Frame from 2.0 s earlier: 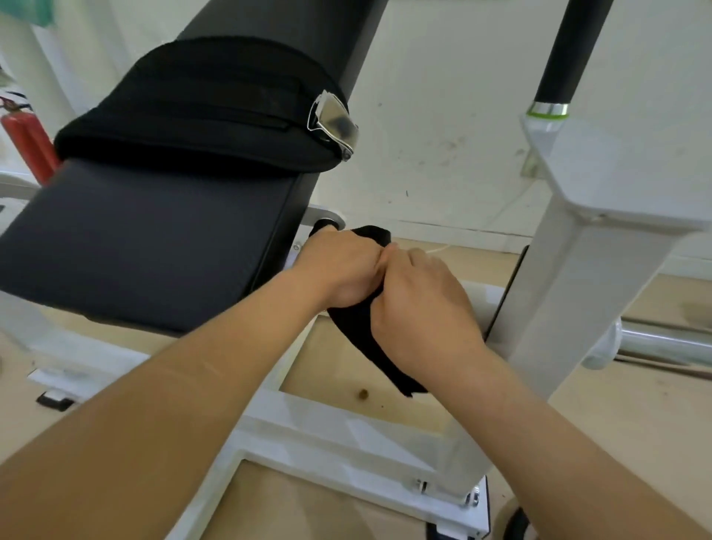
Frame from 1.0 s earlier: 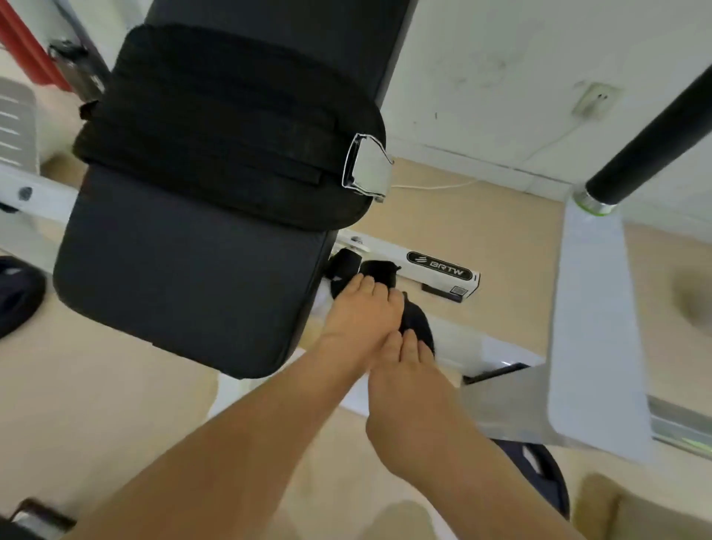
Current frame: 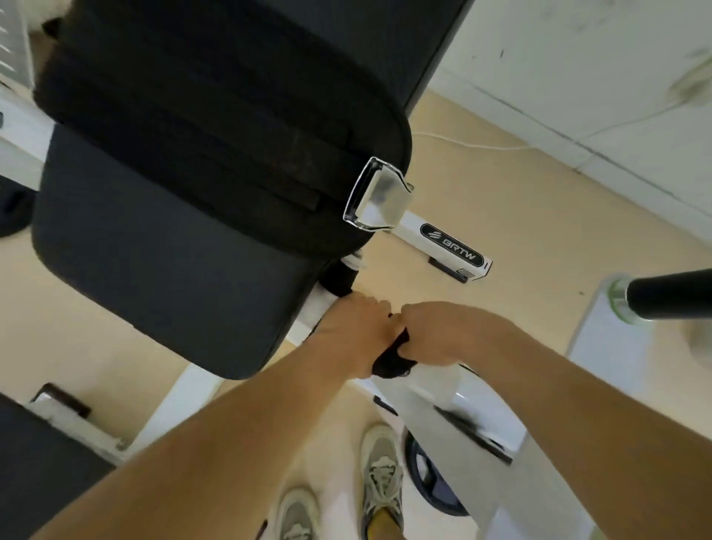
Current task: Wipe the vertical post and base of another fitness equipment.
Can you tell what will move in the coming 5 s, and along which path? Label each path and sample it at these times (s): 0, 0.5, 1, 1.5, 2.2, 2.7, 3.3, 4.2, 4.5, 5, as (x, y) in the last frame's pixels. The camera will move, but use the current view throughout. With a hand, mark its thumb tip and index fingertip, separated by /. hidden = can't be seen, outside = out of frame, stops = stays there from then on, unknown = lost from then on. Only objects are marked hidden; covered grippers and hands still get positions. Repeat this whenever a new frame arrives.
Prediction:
black cleaning cloth: (392, 354) (387, 354) (462, 359) (397, 320) (402, 314) (371, 291) (358, 289) (474, 367) (469, 372) (428, 348)
left hand: (375, 346)/(385, 325) (379, 350)/(386, 332) (456, 389)/(462, 355) (340, 361)/(367, 319) (391, 357)/(396, 324) (360, 347)/(394, 305) (336, 350)/(356, 322) (311, 362)/(344, 332) (312, 353)/(335, 332) (347, 354)/(375, 329)
right hand: (402, 342)/(408, 340) (387, 386)/(386, 355) (393, 423)/(446, 387) (375, 329)/(386, 295) (397, 352)/(416, 322) (351, 334)/(374, 288) (354, 347)/(386, 298) (383, 327)/(427, 333) (423, 340)/(427, 337) (382, 349)/(378, 328)

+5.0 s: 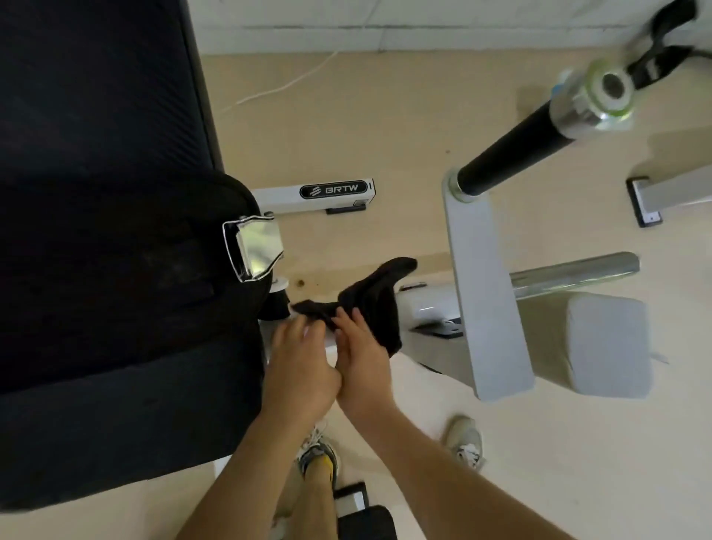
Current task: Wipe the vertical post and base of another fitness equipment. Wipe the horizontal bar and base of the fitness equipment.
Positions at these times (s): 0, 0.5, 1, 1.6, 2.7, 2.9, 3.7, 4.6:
black cleaning cloth: (373, 303) outside hidden hidden outside outside outside (447, 311)
left hand: (324, 355)/(329, 321) outside unknown
right hand: (344, 330)/(330, 317) outside unknown

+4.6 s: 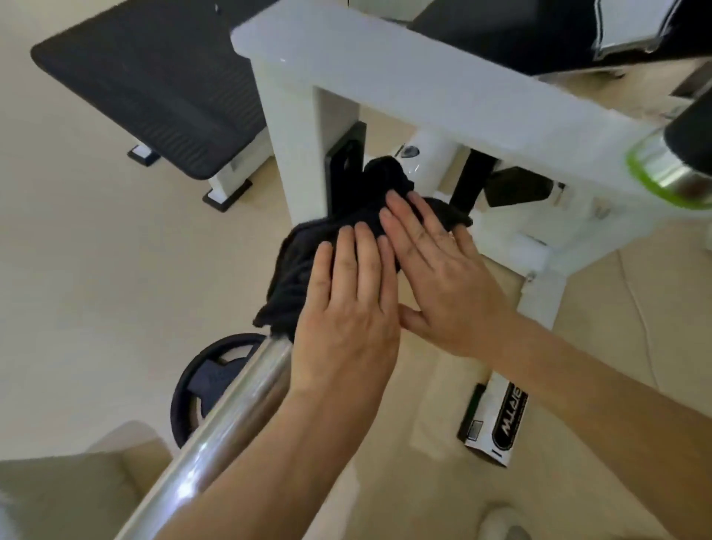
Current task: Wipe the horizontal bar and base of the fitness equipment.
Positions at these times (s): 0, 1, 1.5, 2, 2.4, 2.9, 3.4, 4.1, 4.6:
black cleaning cloth: (350, 228) (361, 268) (384, 353) (348, 288) (358, 294) (359, 291) (337, 281) (333, 287) (337, 280)
left hand: (383, 296)/(376, 221) (357, 320)/(352, 290) (347, 303)/(346, 305) (334, 296)/(339, 302) (330, 314)/(336, 301) (335, 322)/(344, 326) (296, 278)/(294, 297) (306, 278)/(320, 271) (313, 275)/(311, 257)
right hand: (376, 286)/(389, 206) (380, 287)/(372, 280) (373, 337)/(368, 345) (347, 284)/(342, 267) (316, 306)/(347, 268) (332, 319)/(345, 276) (334, 307)/(345, 268) (347, 277)/(342, 268) (343, 283)/(337, 263)

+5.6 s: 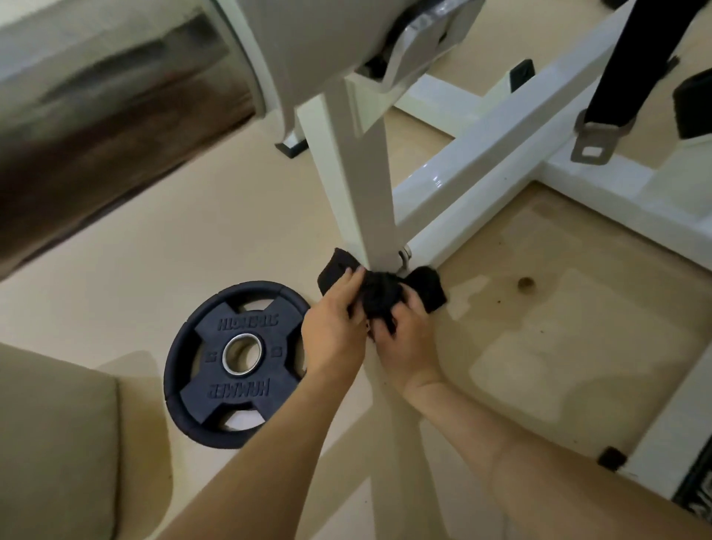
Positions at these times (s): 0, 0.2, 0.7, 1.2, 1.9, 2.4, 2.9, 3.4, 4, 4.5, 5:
black cleaning cloth: (380, 289) (374, 309) (386, 230) (388, 233) (368, 296) (383, 318) (387, 322) (397, 335) (391, 342) stops
left hand: (362, 300)/(367, 265) (367, 288)/(370, 293) (351, 240)/(349, 204) (372, 268)/(358, 259) (336, 289)/(333, 271) (350, 303)/(358, 309) (342, 313)/(346, 308) (368, 322)/(376, 296) (384, 318)/(386, 273) (376, 335)/(377, 297) (380, 362)/(370, 309)
right hand: (373, 309)/(370, 289) (376, 311)/(372, 323) (375, 242)/(392, 201) (400, 251)/(393, 204) (366, 322)/(379, 306) (395, 297)/(398, 297) (402, 289)/(398, 287) (405, 279)/(414, 269) (394, 292)/(392, 279) (387, 307)/(384, 277) (389, 323)/(375, 282)

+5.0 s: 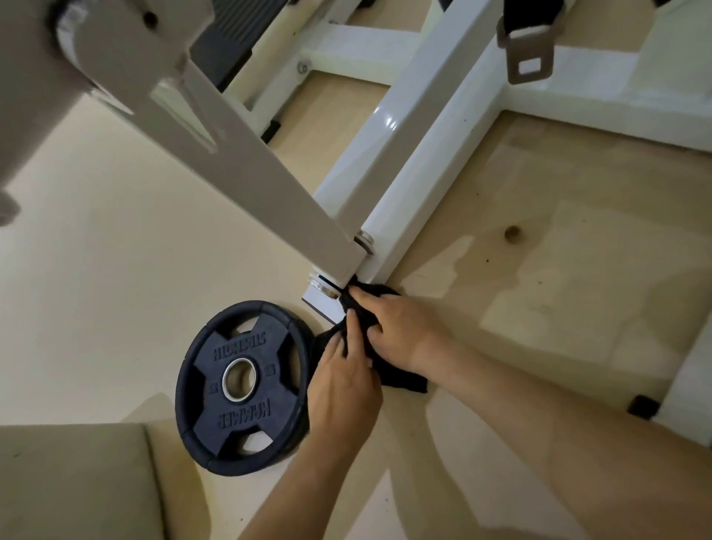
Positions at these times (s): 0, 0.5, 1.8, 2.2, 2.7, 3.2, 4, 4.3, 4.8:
black cleaning cloth: (369, 336) (360, 344) outside outside outside outside outside outside outside
left hand: (369, 359)/(344, 308) (343, 357)/(351, 320) outside outside outside outside outside outside outside
right hand: (368, 316)/(345, 278) (350, 334)/(347, 297) outside outside unknown

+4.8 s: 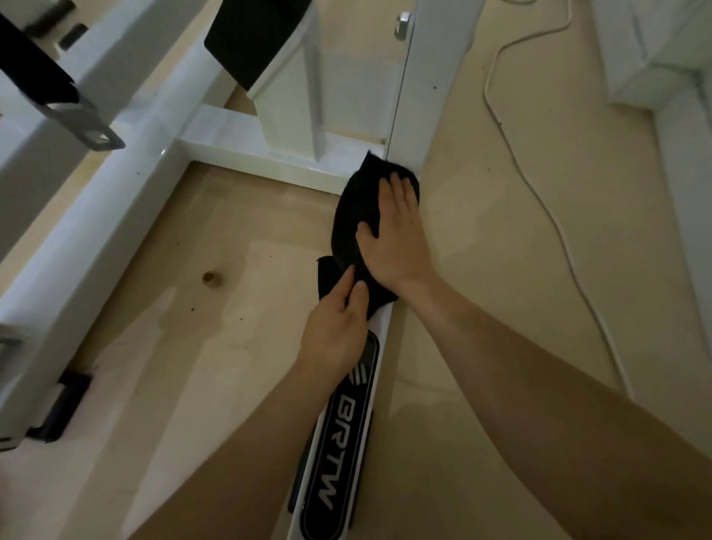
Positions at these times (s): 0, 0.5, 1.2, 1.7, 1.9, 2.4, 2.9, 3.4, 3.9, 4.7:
black cleaning cloth: (362, 234) (375, 232) (340, 409) (338, 398) (321, 459) (338, 400) (161, 454) outside outside (42, 155)
left hand: (360, 280)/(354, 257) (380, 240)/(374, 218) (333, 439)/(326, 392) (349, 468)/(319, 388) outside/(317, 442) (305, 434)/(314, 411) (53, 499)/(43, 477) outside outside (65, 179)/outside
right hand: (367, 218)/(386, 174) (390, 194)/(418, 193) (349, 403)/(369, 360) (346, 349)/(398, 319) (319, 444)/(369, 393) (331, 442)/(349, 377) (213, 393)/(195, 368) outside/(4, 259) outside (35, 228)/(69, 176)

